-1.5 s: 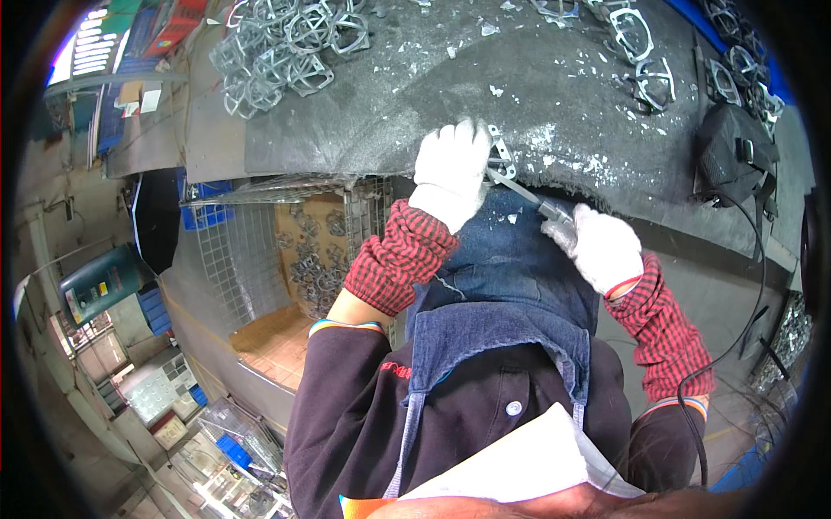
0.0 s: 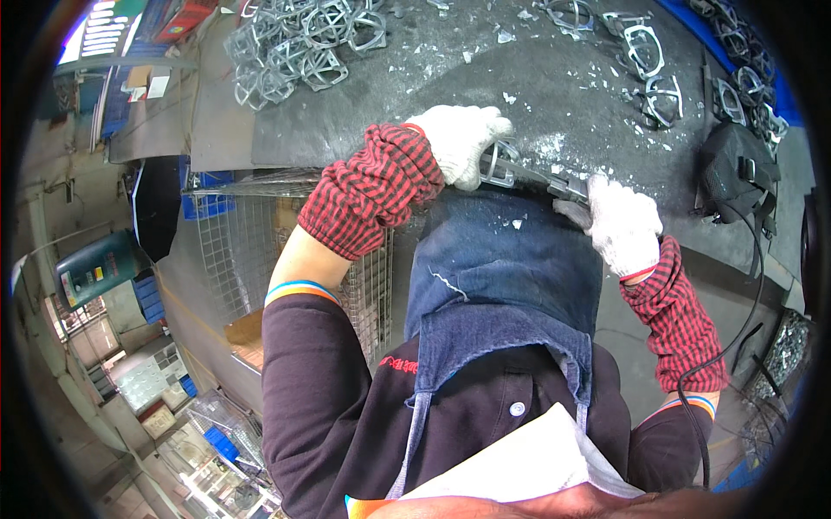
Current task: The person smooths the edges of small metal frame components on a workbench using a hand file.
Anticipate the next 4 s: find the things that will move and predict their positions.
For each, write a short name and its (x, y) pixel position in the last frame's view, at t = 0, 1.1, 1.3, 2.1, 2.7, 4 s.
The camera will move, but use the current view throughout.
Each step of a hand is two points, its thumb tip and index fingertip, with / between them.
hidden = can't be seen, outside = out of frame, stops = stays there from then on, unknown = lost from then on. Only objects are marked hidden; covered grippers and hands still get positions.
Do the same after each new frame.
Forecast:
hand file: (552, 183) (554, 194) (556, 208) (552, 224) (548, 214) (547, 209)
small metal frame: (497, 163) (505, 169) (506, 186) (497, 183) (500, 193) (496, 183)
left hand: (477, 174)/(498, 136) (479, 169)/(507, 140) (503, 167)/(515, 156) (498, 199)/(508, 151) (482, 190)/(507, 163) (498, 198)/(506, 146)
right hand: (564, 209)/(596, 198) (562, 216)/(594, 220) (568, 217)/(584, 256) (575, 251)/(584, 270) (560, 227)/(577, 250) (559, 232)/(585, 233)

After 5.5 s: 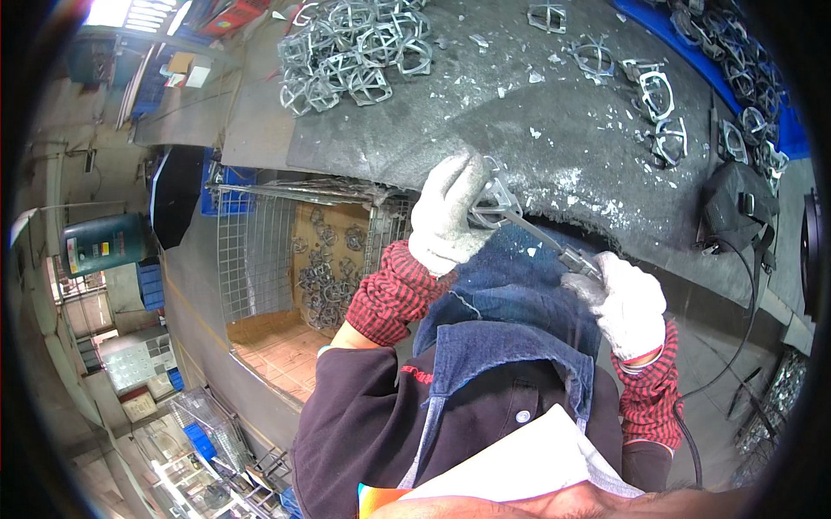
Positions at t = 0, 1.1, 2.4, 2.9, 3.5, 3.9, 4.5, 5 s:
hand file: (558, 249) (522, 259) (542, 245) (533, 254) (593, 209) (620, 198) (628, 198) (613, 169)
small metal frame: (491, 197) (490, 216) (481, 222) (487, 212) hidden hidden (481, 24) (481, 24)
small metal frame: (547, 18) (547, 18) (547, 18) (547, 18) (547, 18) (547, 18) (548, 16) (562, 183)
left hand: (493, 212)/(479, 162) (466, 179)/(495, 205) (485, 199)/(512, 222) (483, 192)/(512, 228) (391, 18)/(383, 16) (479, 18)/(474, 19) (554, 23)/(525, 1) (548, 202)/(559, 174)
right hand: (568, 281)/(599, 276) (540, 298)/(565, 290) (552, 282)/(554, 274) (546, 289)/(553, 291) (601, 243)/(593, 252) (623, 227)/(613, 243) (624, 225)/(618, 242) (618, 213)/(612, 224)

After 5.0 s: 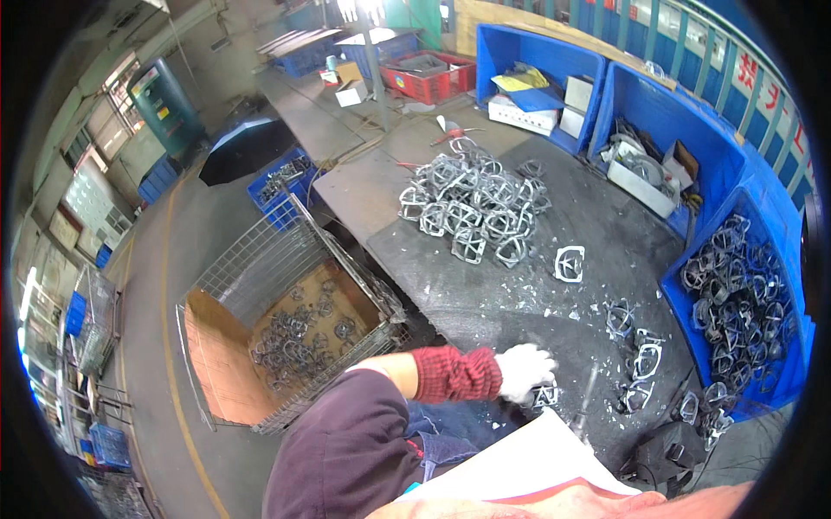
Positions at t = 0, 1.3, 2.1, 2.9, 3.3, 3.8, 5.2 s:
hand file: (586, 400) (553, 433) (547, 432) (545, 433) (541, 431) (566, 447) (532, 441)
left hand: (528, 401)/(546, 386) (523, 403)/(544, 376) (518, 401)/(544, 376) (520, 400)/(542, 374) (523, 400)/(544, 378) (547, 403)/(550, 396) (516, 403)/(538, 388)
right hand: (572, 430)/(562, 436) (545, 452)/(543, 464) (541, 448)/(554, 463) (541, 451)/(538, 465) (533, 451)/(541, 468) (564, 462)/(581, 467) (520, 462)/(535, 475)

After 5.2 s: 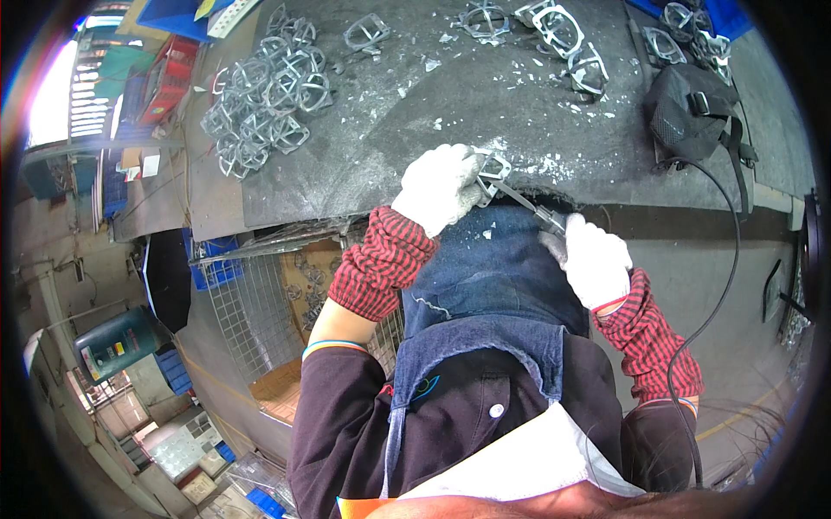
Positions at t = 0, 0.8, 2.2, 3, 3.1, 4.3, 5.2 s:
hand file: (535, 210) (528, 215) (515, 216) (512, 221) (511, 222) (531, 218) (526, 217)
small metal frame: (490, 174) (482, 173) (480, 176) (481, 174) (482, 175) (488, 177) (477, 191)
left hand: (477, 195)/(480, 160) (494, 204)/(469, 149) (490, 206)/(461, 145) (480, 207)/(454, 142) (488, 206)/(457, 144) (484, 200)/(471, 144) (468, 201)/(475, 155)
right hand: (545, 242)/(575, 240) (549, 237)/(559, 257) (523, 244)/(552, 247) (523, 236)/(521, 274) (523, 237)/(521, 275) (538, 244)/(570, 250) (537, 241)/(570, 252)

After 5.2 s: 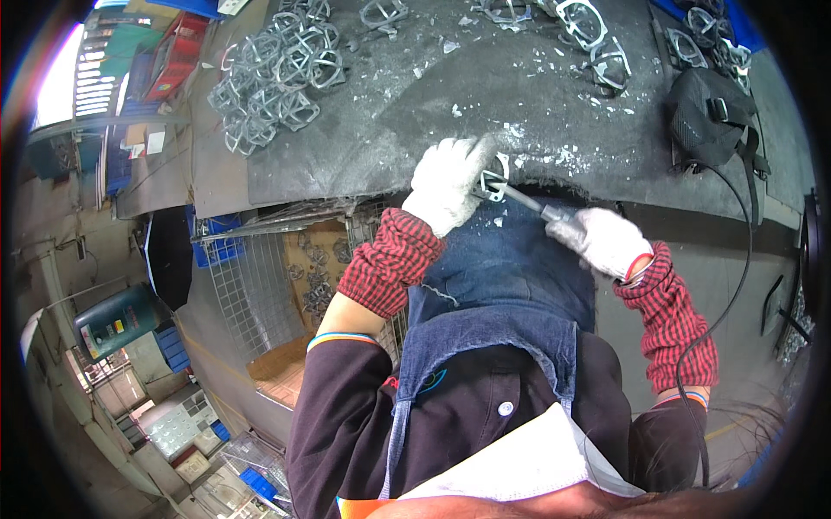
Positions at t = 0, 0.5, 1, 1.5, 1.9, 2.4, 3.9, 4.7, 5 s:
hand file: (539, 208) (564, 170) (555, 170) (535, 225) (543, 190) (531, 207) (530, 215) (525, 222) (526, 211)
small metal frame: (491, 178) (505, 156) (497, 170) (499, 181) (490, 168) (477, 154) (480, 157) (465, 150) (482, 156)
left hand: (480, 187)/(491, 141) (492, 156)/(500, 133) (479, 161)/(499, 138) (485, 183)/(489, 153) (466, 167)/(501, 139) (488, 189)/(455, 125) (475, 184)/(471, 173) (477, 161)/(460, 144) (479, 177)/(465, 151)
right hand: (549, 233)/(581, 246) (575, 192)/(609, 190) (562, 198)/(600, 195) (545, 243)/(568, 273) (558, 224)/(597, 220) (548, 230)/(552, 245) (544, 244)/(566, 257) (549, 253)/(547, 273) (535, 247)/(555, 260)

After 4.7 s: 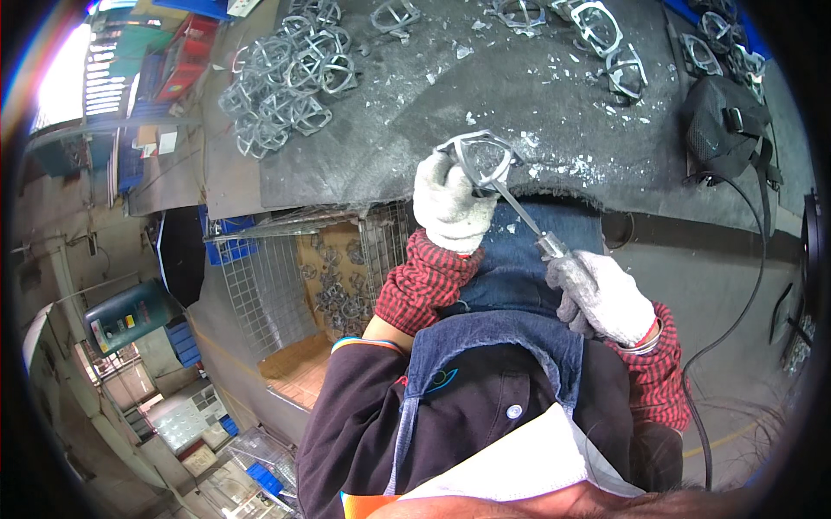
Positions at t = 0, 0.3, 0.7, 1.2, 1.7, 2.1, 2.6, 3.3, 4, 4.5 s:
hand file: (538, 234) (539, 223) (541, 214) (542, 213) (555, 228) (566, 223) (571, 206) (539, 221) (559, 198) (549, 209)
small metal frame: (479, 160) (496, 165) (497, 159) (502, 152) (505, 165) (491, 150) (507, 153) (514, 171) stops
left hand: (491, 170)/(473, 153) (492, 185)/(479, 159) (499, 172)/(477, 156) (498, 189)/(494, 172) (484, 182)/(493, 146) (497, 187)/(477, 143) (517, 183)/(490, 126) (514, 204)/(505, 137) (509, 194)/(507, 142) (506, 191)/(505, 140)
right hand: (560, 266)/(559, 284) (548, 259)/(567, 271) (541, 256)/(571, 257) (542, 252)/(578, 251) (563, 260)/(585, 271) (583, 248)/(584, 270) (589, 231)/(589, 258) (551, 245)/(561, 277) (569, 224)/(604, 220) (550, 243)/(581, 250)

